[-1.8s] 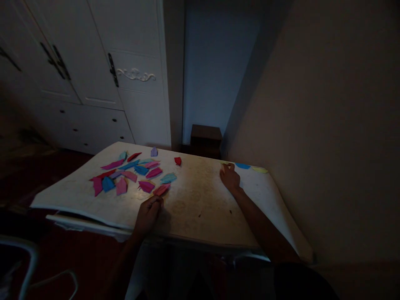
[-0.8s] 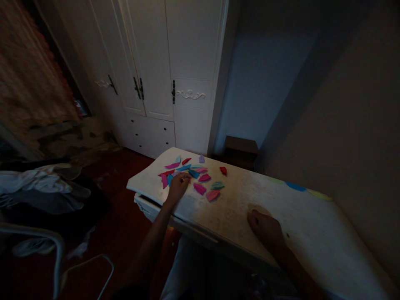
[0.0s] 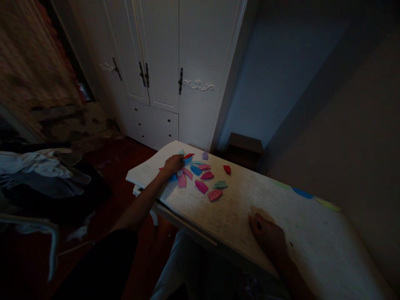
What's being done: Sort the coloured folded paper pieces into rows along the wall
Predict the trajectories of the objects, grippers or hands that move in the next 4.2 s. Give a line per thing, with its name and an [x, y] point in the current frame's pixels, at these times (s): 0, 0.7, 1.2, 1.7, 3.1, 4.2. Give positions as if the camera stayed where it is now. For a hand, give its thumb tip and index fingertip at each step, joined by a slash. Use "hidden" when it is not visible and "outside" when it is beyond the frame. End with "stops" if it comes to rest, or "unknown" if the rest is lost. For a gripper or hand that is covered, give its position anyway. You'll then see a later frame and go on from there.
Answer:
long blue folded paper boat: [187, 161] [268, 188] [331, 219] [338, 213] [333, 214] [333, 214]
left hand: [183, 163]/[184, 161] [262, 191]/[265, 186] [325, 217]/[326, 217] [331, 213]/[329, 214] [233, 210]/[235, 212] [227, 206]/[229, 209]
right hand: [250, 218]/[254, 226] [267, 227]/[272, 240] [323, 245]/[330, 265] [317, 241]/[324, 261] [285, 222]/[290, 235] unknown

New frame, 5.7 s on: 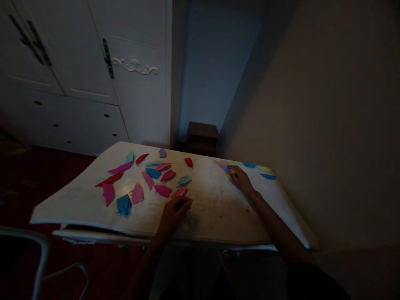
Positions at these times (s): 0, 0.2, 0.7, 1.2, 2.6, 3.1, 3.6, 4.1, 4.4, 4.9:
long lavender folded paper boat: [226, 169] [241, 172] [249, 173] [250, 172] stops
right hand: [229, 172]/[226, 167] [246, 176]/[242, 171] [253, 178]/[251, 173] [252, 177]/[251, 172] [264, 173]/[265, 169] [249, 168]/[248, 164] [243, 168]/[242, 164] [229, 169]/[230, 164] [231, 176]/[232, 169] [232, 195]/[228, 190]

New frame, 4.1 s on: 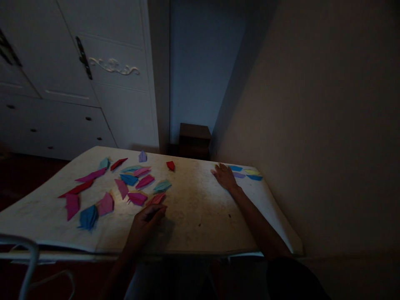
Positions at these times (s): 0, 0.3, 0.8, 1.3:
left hand: [166, 209]/[166, 211] [165, 209]/[166, 210] [155, 210]/[159, 211] [85, 221]/[77, 212]
right hand: [213, 171]/[216, 166] [214, 179]/[216, 171] [213, 200]/[211, 195] [212, 204]/[211, 197]

